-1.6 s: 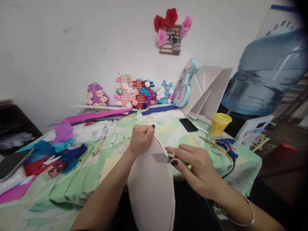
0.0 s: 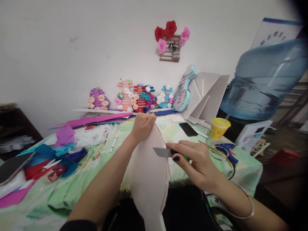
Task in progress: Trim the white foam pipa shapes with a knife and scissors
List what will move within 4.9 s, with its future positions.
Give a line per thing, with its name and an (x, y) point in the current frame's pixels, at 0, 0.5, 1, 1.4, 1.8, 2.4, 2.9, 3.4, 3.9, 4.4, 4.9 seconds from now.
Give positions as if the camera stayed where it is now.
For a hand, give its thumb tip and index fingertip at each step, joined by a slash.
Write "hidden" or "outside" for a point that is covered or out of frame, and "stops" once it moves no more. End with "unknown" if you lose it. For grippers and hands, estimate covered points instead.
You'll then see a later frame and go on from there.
white foam pipa shape: (149, 170) (149, 177) (148, 180) (148, 180) (149, 181) (148, 181) (149, 182) (148, 182) (149, 182) (149, 181) (147, 174)
green utility knife: (175, 153) (170, 160) (170, 169) (168, 167) (167, 166) (170, 167) (169, 167) (172, 166) (172, 163) (168, 159) (169, 155)
left hand: (155, 114)/(146, 124) (157, 124)/(153, 137) (155, 123)/(150, 138) (156, 124)/(150, 139) (156, 125)/(151, 140) (155, 125)/(150, 141) (159, 126)/(152, 142) (158, 126)/(152, 141) (159, 126)/(152, 142) (161, 126)/(153, 142) (142, 118)/(146, 127)
right hand: (174, 156)/(164, 147) (170, 166)/(162, 157) (170, 174)/(163, 163) (168, 173)/(163, 163) (167, 173)/(164, 165) (172, 173)/(164, 162) (170, 173)/(163, 160) (172, 171)/(165, 159) (171, 167)/(164, 156) (168, 162)/(161, 153) (168, 158)/(161, 152)

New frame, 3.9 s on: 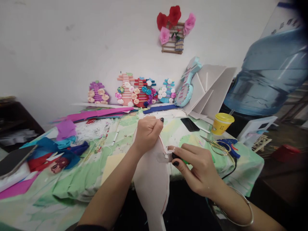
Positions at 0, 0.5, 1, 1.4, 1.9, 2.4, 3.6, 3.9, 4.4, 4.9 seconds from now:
white foam pipa shape: (153, 176) (152, 175) (149, 168) (152, 174) (152, 175) (152, 176) (153, 172) (155, 176) stops
green utility knife: (176, 157) (172, 154) (172, 149) (172, 156) (171, 154) (176, 154) (177, 151) (175, 153) (177, 152) (175, 151)
left hand: (163, 120)/(155, 136) (165, 120)/(156, 136) (144, 112)/(148, 121) (145, 118)/(141, 128) (147, 118)/(142, 129) (145, 120)/(141, 129) (157, 112)/(155, 127) (161, 115)/(155, 130) (160, 116)/(152, 130) (164, 117)/(155, 130)
right hand: (175, 162)/(167, 151) (171, 157)/(164, 148) (171, 153)/(164, 146) (176, 161)/(164, 149) (173, 158)/(162, 147) (179, 160)/(168, 148) (178, 156)/(169, 146) (175, 159)/(167, 151) (179, 158)/(170, 149) (177, 156)/(170, 152)

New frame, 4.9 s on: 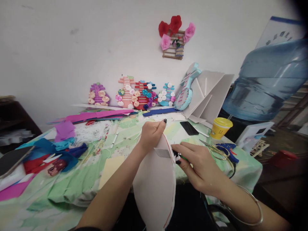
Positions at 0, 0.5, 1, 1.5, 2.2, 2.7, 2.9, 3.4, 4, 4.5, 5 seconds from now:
white foam pipa shape: (155, 182) (155, 182) (156, 182) (154, 173) (156, 178) (157, 178) (157, 178) (159, 179) (159, 178) (161, 179) (162, 178)
green utility knife: (176, 154) (180, 153) (176, 150) (176, 144) (175, 145) (177, 146) (177, 145) (177, 142) (177, 139) (178, 138) (179, 135)
left hand: (165, 121)/(156, 133) (165, 120)/(157, 134) (164, 120)/(156, 133) (155, 117)/(157, 128) (155, 120)/(148, 131) (155, 122)/(149, 131) (155, 123)/(149, 131) (158, 121)/(152, 132) (157, 120)/(150, 130) (160, 120)/(153, 131) (160, 116)/(157, 129)
right hand: (178, 160)/(171, 155) (181, 158)/(172, 151) (178, 154)/(169, 148) (177, 148)/(170, 143) (178, 151)/(167, 142) (179, 149)/(165, 139) (180, 148)/(166, 138) (178, 147)/(169, 143) (178, 143)/(166, 137) (178, 142)/(167, 139) (180, 137)/(167, 131)

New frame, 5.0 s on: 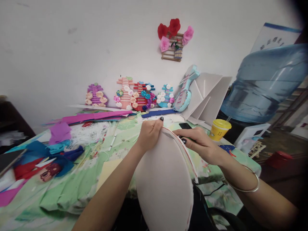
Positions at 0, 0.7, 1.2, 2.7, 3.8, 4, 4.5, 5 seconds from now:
white foam pipa shape: (164, 183) (160, 168) (165, 189) (167, 198) (170, 198) (172, 202) stops
green utility knife: (181, 137) (181, 141) (184, 160) (186, 162) (189, 161) (190, 166) (188, 162) (189, 162)
left hand: (161, 118)/(157, 132) (155, 114)/(150, 124) (162, 124)/(157, 136) (167, 128)/(161, 142) (163, 128)/(158, 143) (164, 130)/(160, 145) (164, 132)/(159, 148) (165, 131)/(163, 148)
right hand: (182, 140)/(168, 134) (183, 146)/(169, 135) (187, 168)/(174, 158) (188, 170)/(177, 164) (190, 167)/(181, 165) (190, 172)/(188, 175) (189, 167)/(173, 160) (191, 166)/(174, 155)

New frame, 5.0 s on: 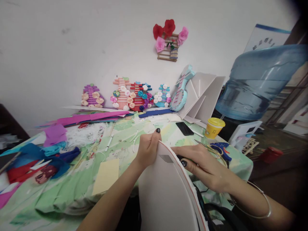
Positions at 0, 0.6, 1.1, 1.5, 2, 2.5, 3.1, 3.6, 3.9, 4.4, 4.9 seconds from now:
white foam pipa shape: (166, 197) (168, 197) (166, 199) (166, 199) (170, 198) (172, 199) (172, 199) (175, 199) (176, 200) stops
green utility knife: (180, 158) (184, 158) (182, 159) (182, 158) (185, 156) (189, 158) (186, 156) (185, 153) (187, 154) (187, 154) (189, 156)
left hand: (158, 130)/(158, 147) (161, 130)/(155, 146) (160, 131)/(155, 148) (160, 132)/(156, 150) (157, 133)/(152, 149) (158, 134)/(153, 151) (158, 136)/(153, 152) (160, 135)/(155, 151) (163, 136)/(157, 152) (164, 138)/(157, 153) (160, 139)/(158, 155)
right hand: (182, 162)/(167, 153) (183, 165)/(177, 163) (182, 165)/(167, 153) (183, 162)/(167, 150) (187, 161)/(173, 153) (190, 163)/(173, 157) (187, 160)/(171, 151) (187, 157)/(173, 152) (186, 158)/(173, 151) (186, 157)/(170, 149) (191, 159)/(173, 149)

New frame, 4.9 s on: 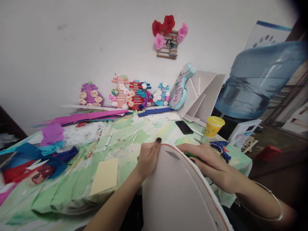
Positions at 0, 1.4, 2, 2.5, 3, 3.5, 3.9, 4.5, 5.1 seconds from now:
white foam pipa shape: (175, 201) (172, 204) (169, 206) (170, 206) (171, 206) (170, 206) (169, 207) (169, 205) (151, 159)
green utility knife: (188, 155) (188, 157) (186, 162) (187, 161) (195, 165) (193, 164) (196, 170) (196, 167) (173, 142)
left hand: (159, 138)/(157, 154) (160, 141)/(154, 156) (162, 144)/(154, 159) (162, 143)/(157, 159) (158, 145)/(153, 161) (155, 144)/(151, 161) (158, 146)/(151, 161) (157, 143)/(150, 159) (156, 137)/(155, 122)
right hand: (190, 159)/(172, 148) (190, 161)/(175, 162) (189, 167)/(171, 159) (189, 164)/(174, 163) (199, 171)/(176, 163) (195, 169)/(173, 161) (197, 173)/(174, 166) (198, 169)/(177, 162) (171, 146)/(165, 140)

